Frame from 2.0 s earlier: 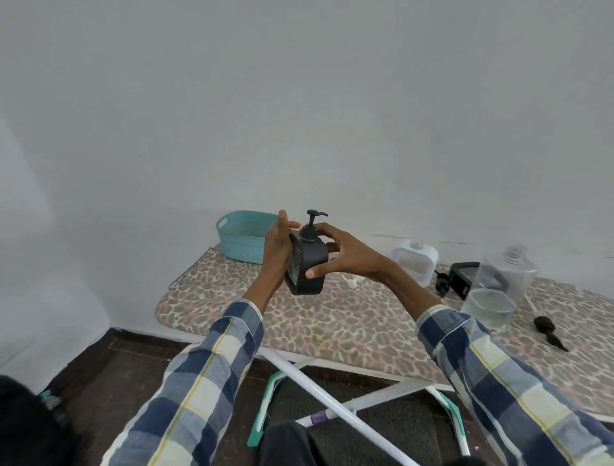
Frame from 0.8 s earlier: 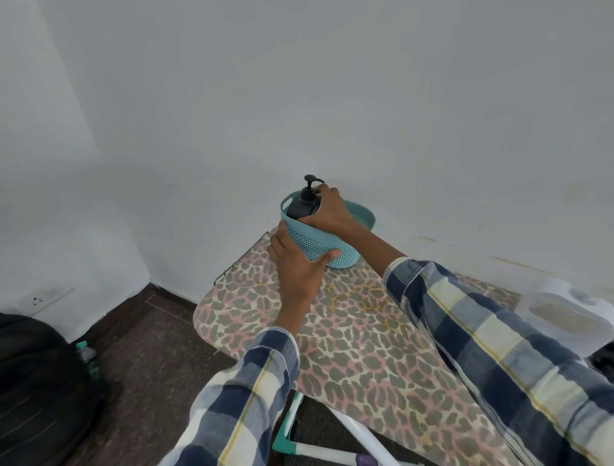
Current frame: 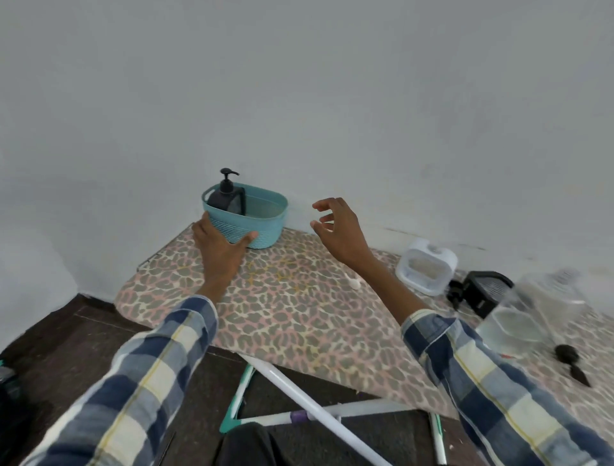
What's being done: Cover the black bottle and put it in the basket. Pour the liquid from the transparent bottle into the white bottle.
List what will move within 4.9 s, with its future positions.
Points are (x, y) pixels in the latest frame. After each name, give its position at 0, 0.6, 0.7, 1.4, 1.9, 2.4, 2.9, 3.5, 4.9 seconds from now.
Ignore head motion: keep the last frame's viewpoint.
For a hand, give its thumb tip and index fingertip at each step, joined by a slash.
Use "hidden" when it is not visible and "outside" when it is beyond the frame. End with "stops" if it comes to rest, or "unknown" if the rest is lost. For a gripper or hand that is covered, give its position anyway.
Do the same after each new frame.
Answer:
white square bottle: (426, 267) (426, 267) (426, 267) (430, 269) (425, 275) (396, 278) (388, 279) (384, 280) (390, 282)
transparent bottle: (531, 313) (531, 313) (531, 313) (531, 313) (530, 301) (526, 301) (472, 279) (457, 274) (457, 279)
left hand: (257, 236)/(211, 218) (395, 265)/(377, 245) (424, 269)/(399, 241) (438, 284)/(407, 250) (417, 272)/(402, 262) (382, 272)/(375, 255) (373, 273)/(366, 254) (366, 273)/(365, 251) (370, 275)/(373, 252)
right hand: (313, 223)/(315, 209) (426, 273)/(421, 264) (451, 279)/(447, 274) (496, 312)/(561, 310) (486, 313)/(545, 307) (480, 316)/(543, 308) (453, 311)/(492, 274) (458, 310)/(473, 261) (458, 312)/(474, 260)

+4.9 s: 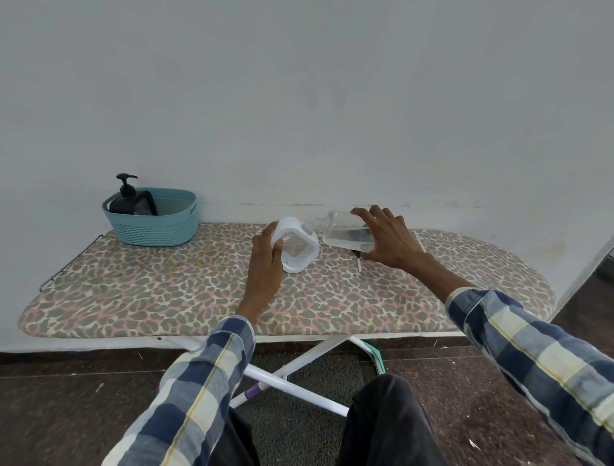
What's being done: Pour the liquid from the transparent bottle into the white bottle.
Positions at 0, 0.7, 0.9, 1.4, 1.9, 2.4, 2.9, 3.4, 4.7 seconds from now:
right hand: (352, 256)/(356, 213) (354, 252)/(356, 209) (356, 249)/(355, 207) (361, 245)/(355, 204) (365, 243)/(354, 203) (367, 242)/(354, 203) stops

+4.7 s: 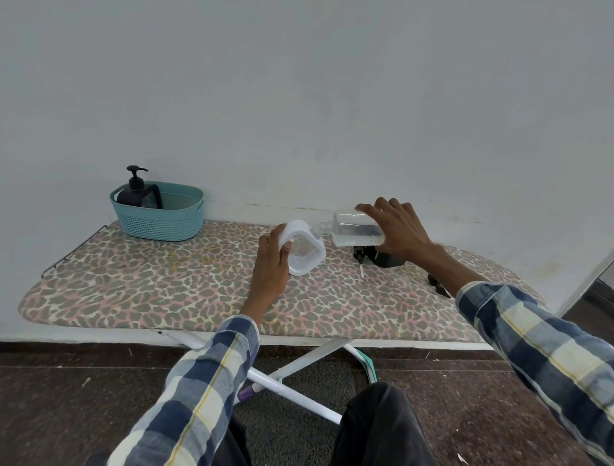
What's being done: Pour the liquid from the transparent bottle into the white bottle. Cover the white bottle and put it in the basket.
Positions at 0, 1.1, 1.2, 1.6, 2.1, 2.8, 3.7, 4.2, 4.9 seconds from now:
transparent bottle: (357, 229) (357, 229) (356, 229) (357, 229) (357, 229) (357, 228) (355, 233) (369, 230) (396, 245)
right hand: (373, 247)/(362, 209) (372, 246)/(362, 207) (373, 247)/(362, 207) (374, 247)/(362, 207) (376, 248)/(362, 207) (378, 246)/(362, 207) (365, 254)/(363, 213) (356, 261)/(382, 224) (369, 252)/(408, 240)

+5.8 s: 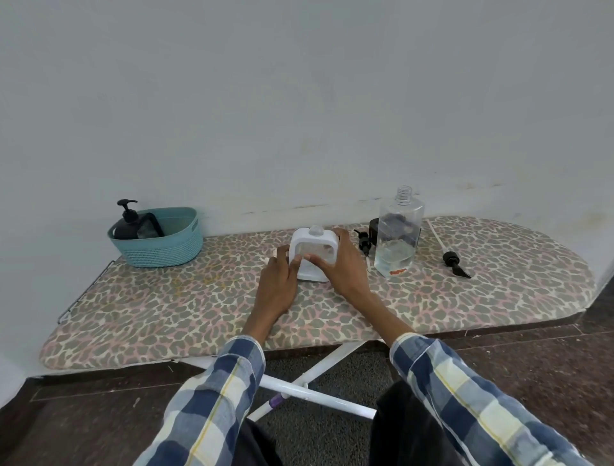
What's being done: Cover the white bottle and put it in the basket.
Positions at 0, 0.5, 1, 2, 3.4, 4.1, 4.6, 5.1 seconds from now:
white pump cap: hidden (279, 253) (261, 246) (266, 204) (308, 211) (313, 227) stops
left hand: (297, 254)/(291, 248) (282, 261)/(264, 252) (267, 247)/(265, 252) (254, 198)/(271, 201) (304, 205)/(309, 207) (307, 231)/(313, 225) (312, 237)/(303, 220) (311, 241)/(306, 220)
right hand: (305, 255)/(330, 235) (312, 254)/(334, 232) (313, 264)/(333, 237) (311, 266)/(325, 240) (311, 266)/(326, 239) (310, 262)/(325, 240) (319, 228)/(308, 216) (306, 234)/(311, 222)

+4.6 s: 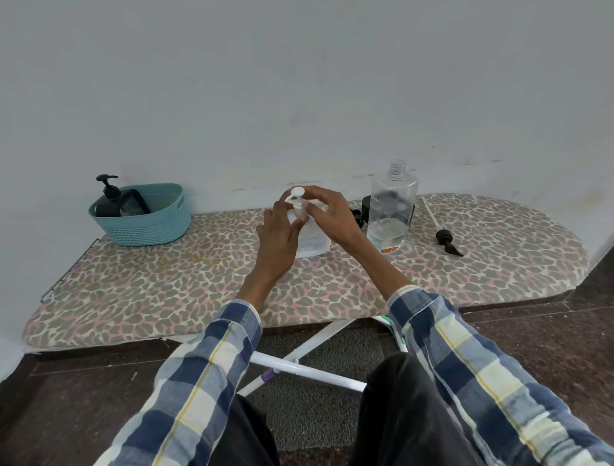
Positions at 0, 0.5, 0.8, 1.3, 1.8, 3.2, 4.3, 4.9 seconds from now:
left hand: (301, 214)/(291, 196) (300, 217)/(294, 196) (301, 217)/(294, 198) (301, 218)/(295, 203) (300, 221)/(295, 202) (300, 221)/(295, 203) (299, 223)/(294, 201) (294, 228)/(294, 201)
right hand: (307, 204)/(296, 192) (293, 210)/(300, 198) (303, 209)/(301, 203) (300, 207)/(306, 205) (295, 208)/(308, 206) (299, 210)/(304, 203) (299, 211)/(303, 206) (297, 212)/(303, 210)

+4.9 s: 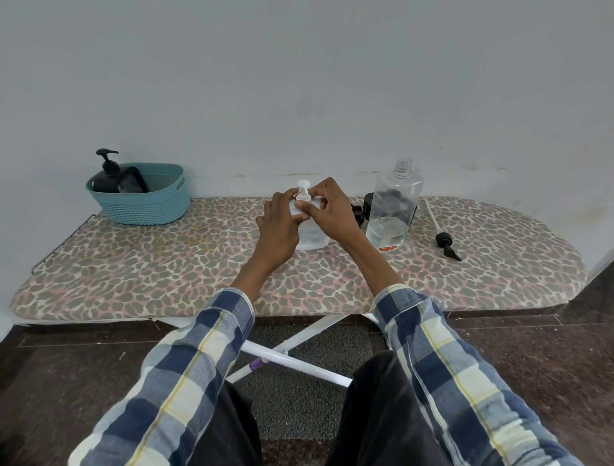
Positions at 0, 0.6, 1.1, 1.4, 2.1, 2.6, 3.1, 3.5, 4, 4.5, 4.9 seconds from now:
white square bottle: (311, 227) (312, 227) (312, 227) (312, 227) (302, 228) (296, 228) (208, 180) (138, 154) (135, 183) stops
white pump cap: (303, 192) (304, 195) (304, 196) (304, 195) (299, 193) (292, 193) (219, 142) (147, 118) (133, 162) stops
left hand: (294, 219)/(296, 192) (300, 216)/(296, 194) (301, 215)/(298, 195) (302, 214)/(296, 196) (284, 208)/(281, 198) (266, 202)/(263, 193) (145, 202)/(117, 187) (143, 201)/(101, 188) (143, 200)/(104, 188) (143, 201)/(105, 188) (149, 205)/(116, 190)
right hand: (298, 203)/(305, 201) (309, 187)/(307, 204) (318, 181)/(306, 198) (308, 173)/(308, 201) (319, 201)/(313, 208) (294, 237)/(293, 194) (204, 185)/(223, 149) (128, 159)/(157, 125) (137, 194)/(148, 169) (133, 193)/(147, 167) (169, 183)/(180, 164)

